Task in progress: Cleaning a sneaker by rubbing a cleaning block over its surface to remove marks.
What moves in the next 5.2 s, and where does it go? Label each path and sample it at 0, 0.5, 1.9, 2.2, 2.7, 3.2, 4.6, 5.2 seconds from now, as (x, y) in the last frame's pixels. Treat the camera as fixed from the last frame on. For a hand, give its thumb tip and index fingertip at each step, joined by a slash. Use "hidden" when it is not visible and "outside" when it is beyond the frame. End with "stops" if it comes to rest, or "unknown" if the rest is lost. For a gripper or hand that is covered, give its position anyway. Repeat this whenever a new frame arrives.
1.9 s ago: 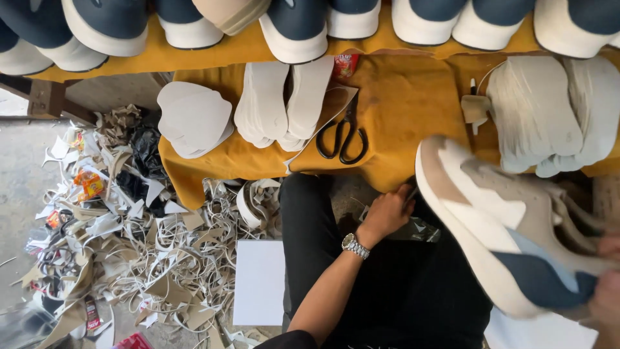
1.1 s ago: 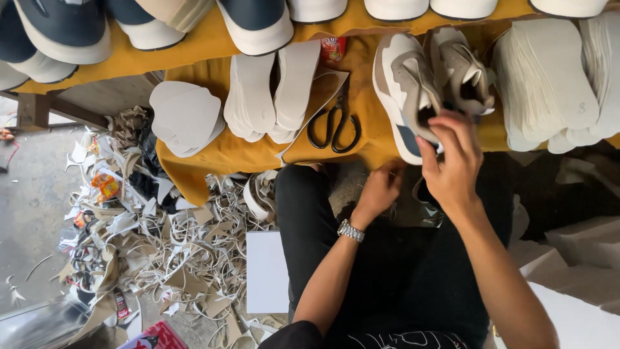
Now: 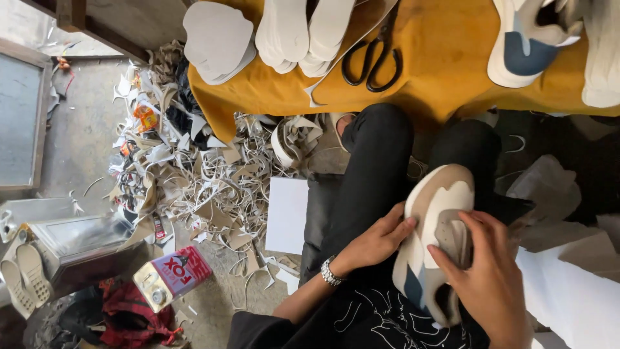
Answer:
white, beige and navy sneaker: (434, 240) (422, 235) (423, 241) stops
tan folded cleaning pad: hidden hidden (457, 190) (465, 197) (454, 204) (445, 203) (450, 63) (505, 47)
plastic bottle with red label and yellow cap: outside outside outside outside hidden hidden outside (427, 12)
left hand: (412, 219)/(420, 207) (400, 209)/(380, 208) (459, 199)/(453, 158) (459, 208)/(456, 193) (458, 195)/(466, 196) (459, 194)/(454, 170) outside (444, 27)/outside
right hand: (432, 253)/(455, 218) (569, 81)/(565, 74) (475, 201)/(488, 181) (505, 209)/(508, 188) (484, 207)/(479, 186) (455, 208)/(453, 186) (465, 45)/(474, 29) (524, 36)/(540, 20)

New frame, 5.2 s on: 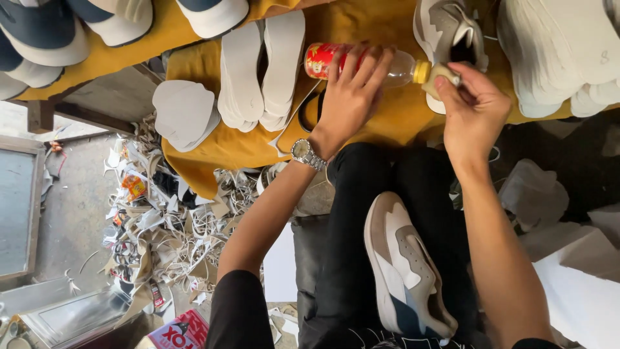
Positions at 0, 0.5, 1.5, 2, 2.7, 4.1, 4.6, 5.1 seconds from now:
white, beige and navy sneaker: (405, 267) (405, 267) (405, 267) (405, 267) (405, 267) (405, 267) (395, 261) (391, 258)
tan folded cleaning pad: (440, 80) (420, 96) (408, 101) (407, 102) (406, 126) (395, 138) (385, 146) (374, 164)
plastic bottle with red label and yellow cap: (360, 64) (344, 76) (330, 94) (329, 95) (338, 32) (323, 37) hidden hidden
left hand: (373, 77)/(391, 49) (370, 89)/(393, 67) (359, 101)/(381, 85) (357, 100)/(375, 86) (349, 53)/(340, 18) (352, 112)/(334, 88) (424, 345)/(437, 314) outside/(446, 331)
right hand: (438, 77)/(447, 63) (416, 96)/(421, 83) (404, 100)/(409, 86) (402, 101)/(408, 88) (409, 126)/(409, 114) (399, 137)/(399, 129) (387, 145)/(387, 136) (375, 164)/(374, 153)

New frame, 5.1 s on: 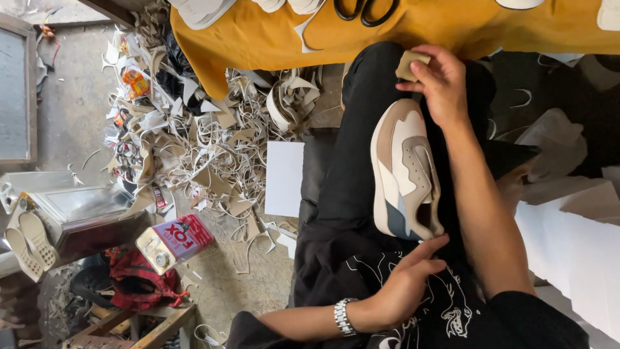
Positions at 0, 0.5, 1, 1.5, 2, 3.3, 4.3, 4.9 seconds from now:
white, beige and navy sneaker: (405, 173) (397, 172) (397, 180) (407, 140) (410, 162) (383, 146) (384, 133) (382, 125)
tan folded cleaning pad: (412, 65) (418, 76) (426, 92) (478, 53) (498, 72) (462, 80) (506, 84) (427, 115)
left hand: (440, 263)/(451, 237) (376, 255)/(392, 247) (405, 247)/(390, 251) (388, 218)/(375, 188) (437, 214)/(422, 214) (416, 178)/(398, 193) (389, 136)/(399, 135) (384, 122)/(394, 130)
right hand: (413, 64)/(414, 52) (419, 75)/(424, 65) (430, 90)/(434, 82) (483, 57)/(495, 46) (506, 73)/(518, 65) (465, 79)/(471, 72) (505, 86)/(516, 77) (430, 108)/(430, 102)

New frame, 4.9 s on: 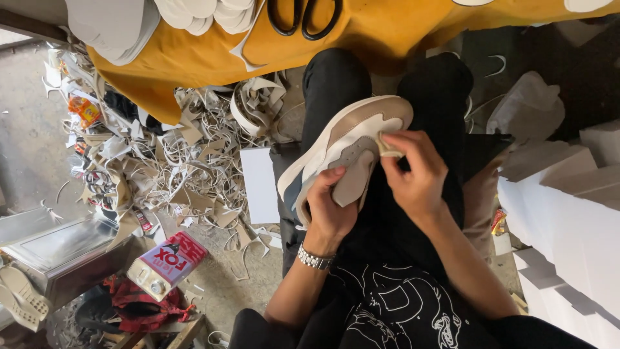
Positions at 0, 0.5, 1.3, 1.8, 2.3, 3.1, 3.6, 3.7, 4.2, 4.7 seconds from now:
white, beige and navy sneaker: (344, 157) (339, 158) (337, 155) (340, 153) (336, 154) (353, 166) (393, 148) (391, 145) (386, 148) (386, 150)
tan folded cleaning pad: (390, 144) (397, 134) (397, 125) (414, 134) (388, 131) (459, 159) (453, 156) (444, 153) (441, 150) (449, 135)
left hand: (344, 163)/(356, 169) (351, 165)/(363, 164) (342, 166)/(356, 164) (299, 161)/(329, 148) (309, 164)/(334, 151) (316, 187)/(335, 166) (363, 141)/(390, 147) (361, 142)/(387, 149) (361, 150)/(383, 153) (365, 152)/(386, 153)
right hand: (393, 135)/(391, 131) (392, 122)/(397, 121) (383, 126)/(388, 124) (405, 136)/(418, 120) (383, 122)/(384, 122) (456, 160)/(462, 153) (449, 153)/(456, 149) (437, 148)/(446, 148) (433, 138)/(442, 145) (442, 129)/(446, 137)

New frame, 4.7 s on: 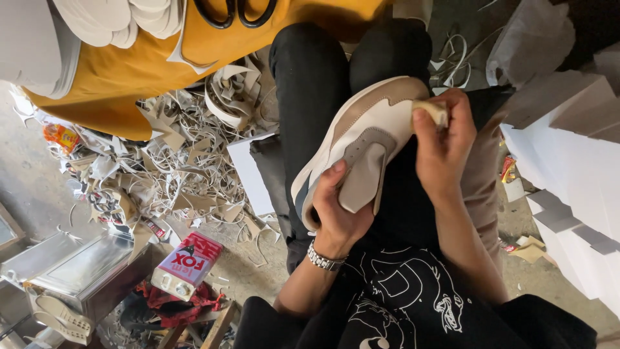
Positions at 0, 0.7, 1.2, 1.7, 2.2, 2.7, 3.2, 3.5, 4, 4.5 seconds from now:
white, beige and navy sneaker: (358, 147) (355, 160) (358, 149) (356, 151) (358, 151) (354, 148) stops
tan folded cleaning pad: (431, 111) (423, 131) (427, 121) (410, 141) (467, 102) (417, 119) (415, 113) (413, 126) (407, 118) (412, 111)
left hand: (334, 155)/(360, 149) (339, 162)/(362, 153) (340, 161)/(360, 150) (344, 162)/(363, 148) (346, 164)/(365, 147) (343, 159)/(368, 145) (343, 156)/(369, 146) (343, 151)/(369, 144) (341, 151)/(369, 149) (337, 152)/(367, 157)
right hand: (422, 107)/(428, 114) (416, 112)/(419, 115) (411, 117)/(413, 115) (403, 123)/(408, 122) (457, 101)/(464, 95) (406, 115)/(413, 113) (410, 108)/(413, 108) (405, 121)/(406, 119) (403, 119)/(401, 117) (409, 110)/(408, 108)

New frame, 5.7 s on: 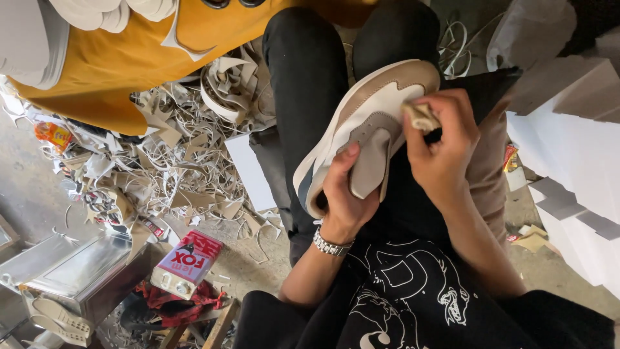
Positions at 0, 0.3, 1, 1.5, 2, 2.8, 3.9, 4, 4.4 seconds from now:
white, beige and navy sneaker: (362, 134) (360, 133) (363, 135) (359, 138) (364, 135) (368, 133) (385, 182) (384, 187) (380, 202)
tan folded cleaning pad: (420, 116) (416, 118) (426, 113) (416, 126) (471, 97) (476, 98) (517, 172) (518, 182) (494, 206)
left hand: (352, 141)/(371, 128) (355, 144)/(377, 138) (358, 147)/(375, 131) (355, 150)/(371, 133) (365, 155)/(357, 140) (364, 158)/(349, 142) (307, 229)/(341, 190) (307, 237)/(339, 196) (312, 260)/(346, 212)
right hand: (417, 99)/(424, 99) (410, 96)/(417, 99) (418, 97)/(428, 103) (406, 108)/(417, 112) (455, 93)/(462, 98) (458, 98)/(464, 97) (509, 178)/(507, 155) (511, 189)/(508, 166) (489, 216)/(481, 189)

